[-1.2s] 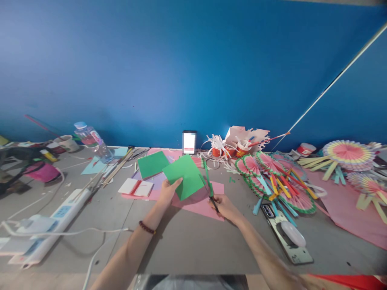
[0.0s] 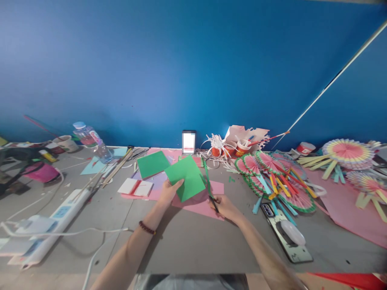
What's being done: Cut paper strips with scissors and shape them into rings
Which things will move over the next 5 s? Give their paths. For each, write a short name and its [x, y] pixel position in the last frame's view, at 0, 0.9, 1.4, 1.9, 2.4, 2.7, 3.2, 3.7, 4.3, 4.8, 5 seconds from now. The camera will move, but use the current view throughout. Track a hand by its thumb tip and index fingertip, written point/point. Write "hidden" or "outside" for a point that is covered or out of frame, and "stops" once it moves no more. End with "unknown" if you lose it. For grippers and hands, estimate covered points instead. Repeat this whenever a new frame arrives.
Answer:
green paper sheet: [186, 178] [187, 179] [187, 180] [190, 183] [191, 184] [191, 184] [191, 184] [192, 186] [195, 190] stops
left hand: [184, 180]/[182, 176] [185, 181]/[183, 177] [186, 181]/[184, 178] [189, 184]/[187, 179] [190, 185]/[189, 180] [190, 185]/[189, 181] [190, 185]/[189, 181] [191, 187]/[191, 182] [194, 192]/[194, 185] stops

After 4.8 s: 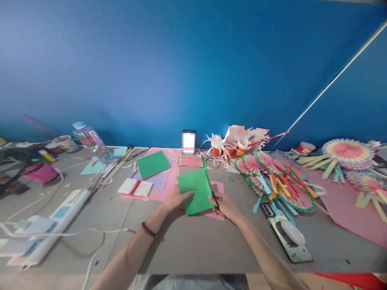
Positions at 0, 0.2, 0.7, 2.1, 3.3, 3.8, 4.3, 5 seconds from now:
green paper sheet: [195, 191] [195, 191] [195, 191] [198, 197] [152, 165] stops
black-handled scissors: [213, 196] [213, 196] [214, 196] [215, 196] hidden [218, 181] [218, 174] [212, 169]
narrow green paper strip: hidden hidden [216, 183] [216, 183] [212, 182] [209, 181] stops
left hand: [195, 192]/[195, 185] [195, 193]/[195, 185] [195, 193]/[195, 185] [197, 198]/[197, 193] [192, 190]/[195, 184] [197, 191]/[199, 192] stops

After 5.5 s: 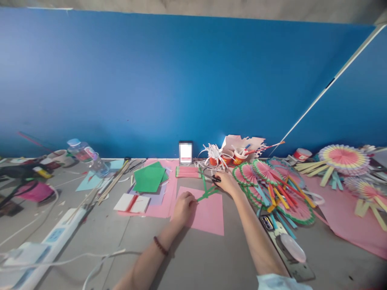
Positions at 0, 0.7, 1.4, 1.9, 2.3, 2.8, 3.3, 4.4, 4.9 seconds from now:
black-handled scissors: [212, 178] [207, 183] [205, 185] stops
narrow green paper strip: [206, 196] [207, 198] [215, 214] [217, 209] [218, 217] [214, 206] [203, 192] [201, 192] [204, 206]
thin white tape strip: hidden hidden hidden hidden hidden [209, 172] [201, 173] [208, 176] [206, 172]
pink paper sheet: [201, 210] [201, 210] [205, 218] [206, 215] [205, 216] [204, 210] stops
left hand: [195, 202]/[197, 204] [196, 202]/[198, 203] [202, 209]/[205, 210] [201, 210]/[207, 211] [201, 213]/[207, 212] [201, 208]/[205, 207] [191, 197]/[195, 179] [201, 186]/[203, 176] [205, 190]/[207, 185]
right hand: [214, 182]/[216, 182] [211, 186]/[211, 184] [210, 187]/[209, 185] [212, 182]/[209, 182] [215, 178]/[212, 179] [213, 176]/[211, 176] [208, 178]/[205, 179] [211, 172]/[210, 168] [210, 169]/[215, 170]

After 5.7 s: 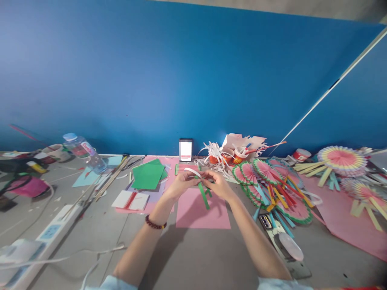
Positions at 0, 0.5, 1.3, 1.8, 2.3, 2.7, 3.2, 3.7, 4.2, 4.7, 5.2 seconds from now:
narrow green paper strip: [204, 197] [200, 185] [202, 178] [201, 183] [203, 174] [201, 176] stops
thin white tape strip: [193, 171] [201, 169] [204, 171] [206, 174] [205, 174] [198, 176] stops
left hand: [202, 181]/[203, 177] [196, 179]/[200, 164] [200, 182]/[203, 177] [199, 178]/[197, 166] [193, 170]/[187, 168] [194, 171]/[194, 170] [194, 173]/[197, 176] [194, 174]/[198, 178] [194, 175]/[198, 178] [195, 176]/[198, 178] [198, 173]/[199, 178]
right hand: [201, 180]/[200, 179] [204, 176]/[204, 177] [206, 175]/[204, 170] [207, 171]/[209, 172] [207, 175]/[208, 179] [200, 179]/[202, 183] stops

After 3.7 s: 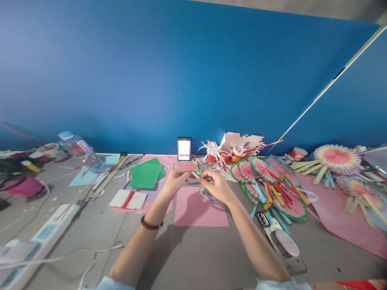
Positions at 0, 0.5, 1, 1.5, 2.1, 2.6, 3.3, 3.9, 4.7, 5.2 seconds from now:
right hand: [200, 179]/[202, 182] [199, 178]/[203, 184] [200, 179]/[203, 183] [200, 178]/[203, 183] [199, 178]/[201, 182] [202, 178]/[202, 180] [202, 177]/[201, 177] [201, 177]/[203, 168] [201, 177]/[201, 172] [201, 177]/[201, 173]

